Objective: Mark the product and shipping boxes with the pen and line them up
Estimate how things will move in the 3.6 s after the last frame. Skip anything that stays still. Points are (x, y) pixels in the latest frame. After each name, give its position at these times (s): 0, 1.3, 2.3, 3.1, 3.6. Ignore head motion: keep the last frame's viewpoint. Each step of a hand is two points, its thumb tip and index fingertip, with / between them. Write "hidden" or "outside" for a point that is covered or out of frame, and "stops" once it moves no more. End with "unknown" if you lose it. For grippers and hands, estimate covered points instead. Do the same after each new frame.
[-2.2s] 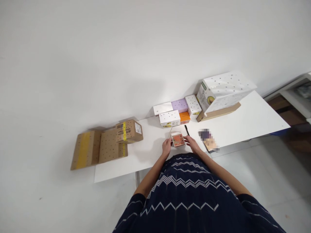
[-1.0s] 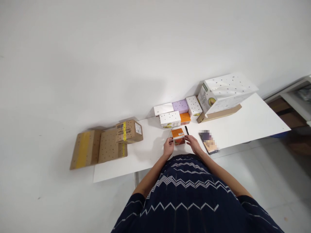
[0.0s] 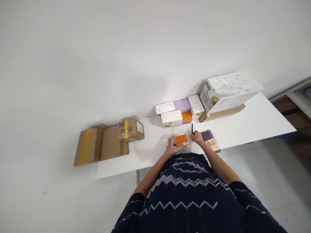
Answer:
black pen: (192, 129) (192, 139) (192, 138) (197, 134) (192, 133)
left hand: (180, 148)/(175, 135) (180, 140)/(176, 135) stops
right hand: (191, 134)/(192, 134) (183, 136)/(183, 137) (184, 136)/(184, 137) (193, 133)/(191, 136) (195, 139)/(197, 137)

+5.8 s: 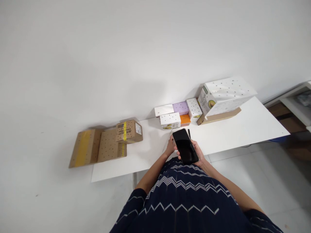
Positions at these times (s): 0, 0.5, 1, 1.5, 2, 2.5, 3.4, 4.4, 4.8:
small orange product box with barcode: hidden (178, 138) (180, 140) (182, 141) (164, 116) (161, 105) stops
smartphone with picture case: (185, 146) (190, 143) (206, 138) (205, 137) (205, 137) (206, 140) stops
small cardboard box with printed 22 logo: (129, 131) (129, 131) (129, 131) (129, 131) (129, 131) (129, 131) hidden (175, 143) (177, 145)
right hand: (188, 140)/(178, 142) (195, 137)/(184, 138) (204, 141)/(209, 135) (203, 141)/(208, 137) (206, 140)/(209, 137) (209, 141)/(212, 138) (198, 140)/(199, 136) (189, 149)/(186, 142) (191, 141)/(187, 142)

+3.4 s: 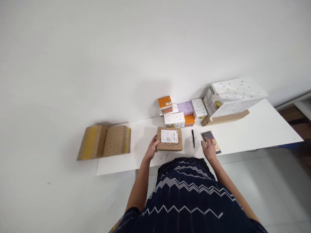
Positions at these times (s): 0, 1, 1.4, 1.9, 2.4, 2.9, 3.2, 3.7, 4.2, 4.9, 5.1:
black pen: (193, 138) (193, 138) (193, 138) (193, 138) (193, 138) (193, 138) (193, 138) (193, 135) (200, 132) (187, 135) (187, 135)
right hand: (202, 141)/(203, 138) (192, 150)/(189, 143) (194, 142)/(191, 142) (191, 144)/(189, 138) (192, 148)/(191, 140) (193, 152)/(191, 143) (194, 146)/(192, 141) (195, 143)/(195, 144) (193, 131)/(193, 131) (181, 135)/(181, 136) (181, 135)/(180, 136)

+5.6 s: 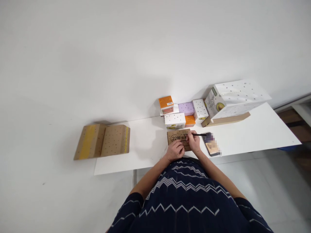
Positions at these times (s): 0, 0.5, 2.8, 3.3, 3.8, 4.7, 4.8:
black pen: (198, 135) (195, 137) (191, 137) stops
smartphone with picture case: (212, 144) (212, 144) (185, 152) (186, 150) (192, 146) (208, 137) (207, 136)
small cardboard box with printed 22 logo: (179, 139) (180, 139) hidden hidden (174, 137) (148, 123) (149, 121)
right hand: (190, 133)/(188, 135) (193, 143)/(194, 143) (189, 145)/(177, 146) (189, 144)/(177, 145) (197, 141)/(185, 140) (204, 141)/(210, 136) (204, 140)/(210, 136)

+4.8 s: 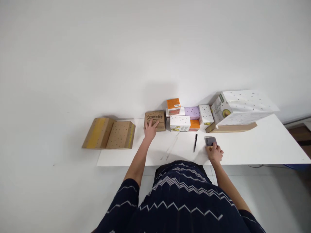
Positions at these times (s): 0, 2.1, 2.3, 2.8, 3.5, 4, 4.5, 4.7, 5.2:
black pen: (195, 142) (195, 142) (195, 142) (195, 142) (195, 142) (196, 137) (198, 134) (201, 135) (201, 137)
long dotted cardboard box with yellow tape: (121, 135) (178, 143) (177, 140) (178, 142) (180, 139) (180, 139) (182, 144) stops
left hand: (156, 128)/(158, 121) (160, 140)/(162, 137) (160, 141)/(161, 139) (166, 143)/(162, 137) (168, 139)/(164, 134) (168, 140)/(163, 134) (170, 149)/(167, 141) (170, 154)/(168, 144) (166, 141)/(167, 139)
right hand: (207, 147)/(214, 143) (192, 150)/(192, 145) (193, 150)/(194, 147) (196, 151)/(192, 147) (197, 146)/(198, 144) (197, 147)/(197, 146) (198, 145)/(198, 146) stops

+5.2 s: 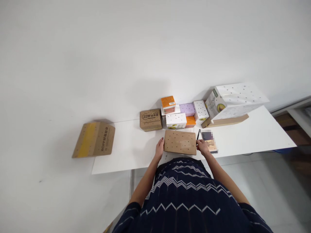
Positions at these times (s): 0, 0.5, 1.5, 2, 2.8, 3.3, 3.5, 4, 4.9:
black pen: (199, 135) (201, 130) (208, 130) (189, 137) (188, 137) (190, 136) (199, 136) (199, 141) (199, 148)
left hand: (163, 140)/(164, 138) (166, 144)/(165, 138) (171, 145)/(170, 139) (179, 144)/(180, 139) stops
right hand: (196, 140)/(196, 142) (197, 136)/(198, 138) (201, 128)/(199, 129) (180, 133)/(179, 132) (180, 133)/(179, 135) (181, 133)/(181, 134) (191, 130)/(190, 130) unknown

